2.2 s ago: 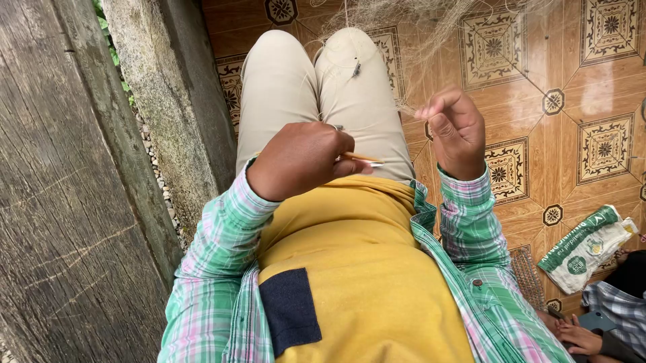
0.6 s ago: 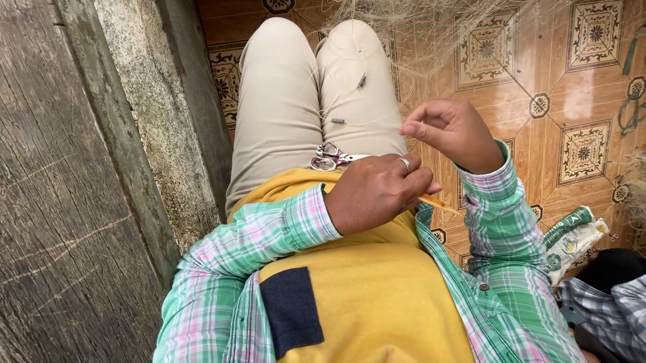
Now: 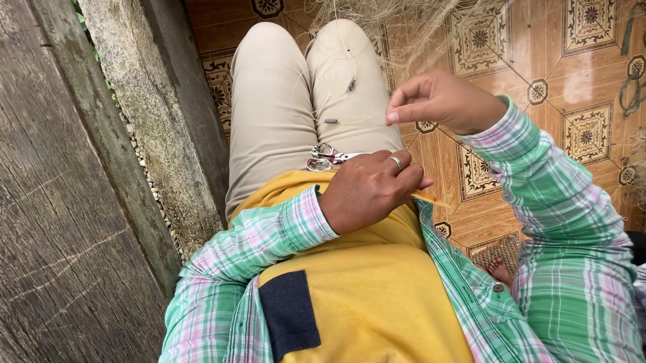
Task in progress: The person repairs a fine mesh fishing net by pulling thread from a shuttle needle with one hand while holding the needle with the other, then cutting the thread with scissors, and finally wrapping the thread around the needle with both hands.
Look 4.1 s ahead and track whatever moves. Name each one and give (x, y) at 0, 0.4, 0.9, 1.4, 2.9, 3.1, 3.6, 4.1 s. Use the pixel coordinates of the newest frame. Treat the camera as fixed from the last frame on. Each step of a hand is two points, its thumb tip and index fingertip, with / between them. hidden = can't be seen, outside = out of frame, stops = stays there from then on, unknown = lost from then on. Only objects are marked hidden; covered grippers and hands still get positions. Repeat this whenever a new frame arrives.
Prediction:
orange netting shuttle needle: (414, 195) (414, 196) (399, 176) (371, 144) (338, 73) (336, 73) (317, 82) (336, 97)
fine mesh fishing net: (414, 25) (407, 27) (408, 25) (411, 32) (399, 33) (393, 34) stops
left hand: (425, 180)/(408, 180) (421, 177)/(416, 178) (410, 168)/(392, 167) (394, 140)/(378, 154) (353, 81)/(350, 95) (353, 80)/(349, 94) (338, 76)/(336, 75) (374, 106)/(353, 86)
right hand: (386, 120)/(384, 114) (363, 123)/(365, 116) (388, 101)/(369, 103) (371, 135)/(374, 126) (381, 111)/(380, 94) (384, 108)/(381, 95) (392, 109)/(369, 89) (387, 107)/(359, 76)

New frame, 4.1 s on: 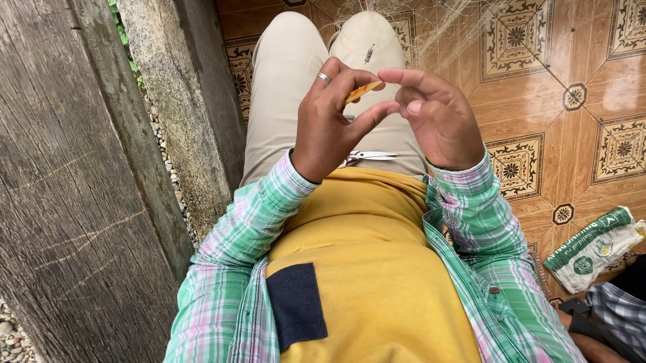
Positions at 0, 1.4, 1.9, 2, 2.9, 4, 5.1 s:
orange netting shuttle needle: (357, 94) (360, 95) (360, 94) (361, 95) (355, 145) (359, 139) (359, 140)
small metal scissors: (356, 156) (356, 156) (356, 156) (356, 156) (356, 156) (381, 137) (382, 133)
fine mesh fishing net: (422, 28) (423, 32) (424, 32) (424, 33) (425, 41) (441, 29) (439, 27)
left hand: (396, 104)/(376, 83) (389, 107)/(380, 110) (388, 102)/(379, 107) (387, 103)/(381, 107) (338, 151)/(342, 149) (366, 153)/(361, 137) (355, 151)/(367, 130)
right hand: (410, 107)/(383, 72) (396, 95)/(388, 78) (396, 92)/(389, 58) (394, 95)/(390, 60) (386, 112)/(372, 104) (437, 126)/(424, 100) (425, 136)/(413, 114)

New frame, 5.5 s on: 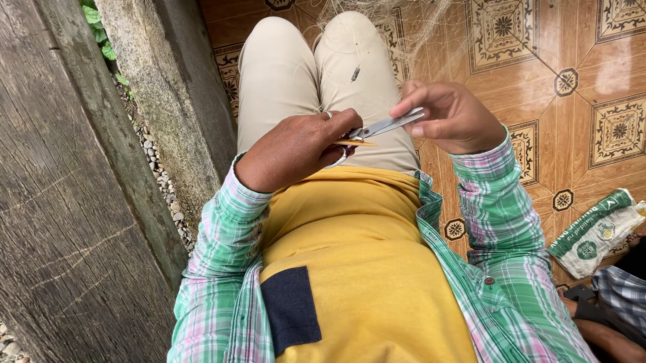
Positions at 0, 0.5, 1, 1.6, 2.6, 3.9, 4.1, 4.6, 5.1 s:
orange netting shuttle needle: (344, 143) (345, 147) (352, 156) (362, 79) (323, 63) (338, 73) (350, 75) (343, 96) (350, 78)
small metal scissors: (365, 134) (352, 161) (350, 156) (336, 160) stops
fine mesh fishing net: (416, 25) (417, 19) (410, 12) (403, 19) (401, 29) (406, 27) (408, 24) (408, 28) (419, 24)
left hand: (341, 153)/(351, 133) (328, 168)/(354, 132) (337, 163)/(341, 155) (383, 92)/(384, 88) (342, 67)/(337, 78) (358, 75)/(348, 87) (368, 83)/(358, 67) (360, 92)/(375, 82) (382, 76)/(393, 75)
right hand: (409, 135)/(396, 114) (410, 123)/(396, 92) (407, 114)/(397, 94) (400, 123)/(390, 111) (404, 92)/(421, 94) (386, 95)/(383, 80) (399, 107)/(394, 92) (416, 113)/(412, 98) (412, 117)/(408, 103)

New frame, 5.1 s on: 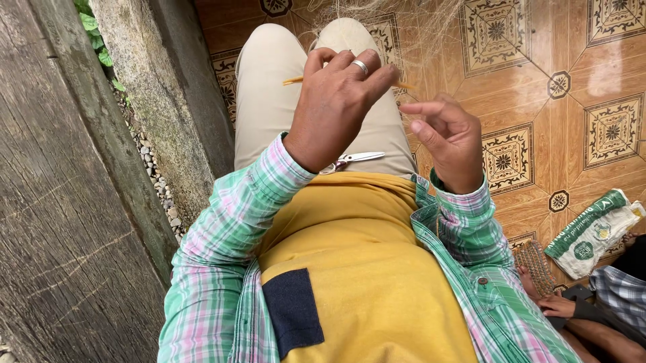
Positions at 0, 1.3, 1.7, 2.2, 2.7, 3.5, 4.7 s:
orange netting shuttle needle: (348, 82) (441, 219) (408, 131) (419, 172) (375, 139) (425, 189) (423, 198)
fine mesh fishing net: (416, 28) outside outside (409, 4) (409, 12) (407, 16) (403, 21)
left hand: (380, 79)/(391, 79) (444, 230)/(463, 224) (408, 151)/(410, 101) (413, 164)/(408, 153) (412, 139)/(424, 105) (418, 170)/(443, 152) (426, 172)/(442, 165)
right hand: (409, 120)/(406, 107) (414, 107)/(406, 94) (420, 98)/(412, 87) (412, 111)/(404, 101) (421, 123)/(419, 102) (423, 131)/(424, 108) (449, 138)/(425, 134)

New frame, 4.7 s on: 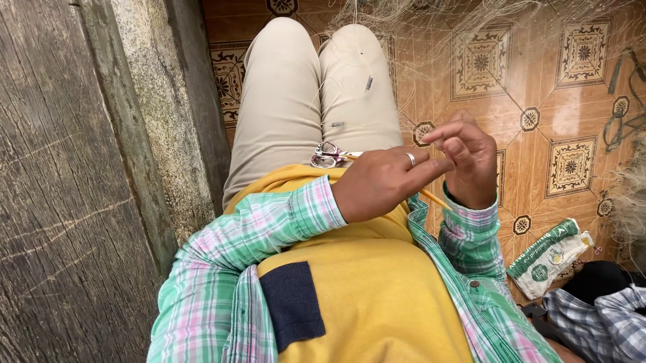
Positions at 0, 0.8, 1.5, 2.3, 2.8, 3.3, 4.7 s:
orange netting shuttle needle: (426, 194) (405, 104) (386, 99) (389, 100) (399, 103) (398, 98) (386, 79)
fine mesh fishing net: (424, 28) (421, 37) (420, 52) (429, 58) (427, 59) (430, 56) (432, 48)
left hand: (431, 169)/(447, 164) (421, 106)/(427, 92) (403, 104)/(397, 105) (387, 102)/(414, 82) (392, 108)/(421, 97) (419, 106)/(421, 101) (422, 91)/(413, 95)
right hand: (452, 141)/(428, 138) (450, 133)/(442, 136) (449, 116)/(443, 120) (443, 109)/(441, 113) (436, 119)/(435, 124) (430, 124)/(426, 126) (414, 98)/(419, 98)

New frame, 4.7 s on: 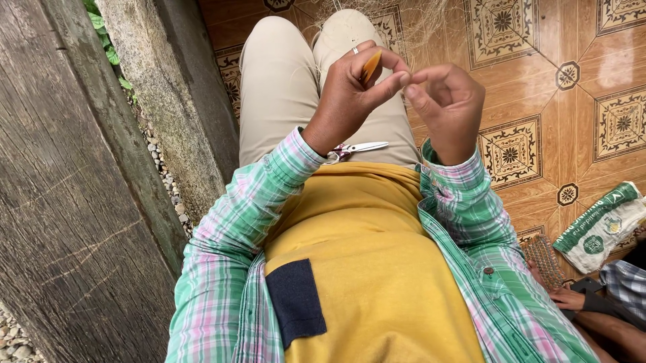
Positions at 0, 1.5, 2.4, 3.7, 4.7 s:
right hand: (405, 82)/(412, 81) (392, 89)/(404, 89) (417, 85)/(410, 79) (419, 89)/(406, 89) (401, 86)/(409, 84)

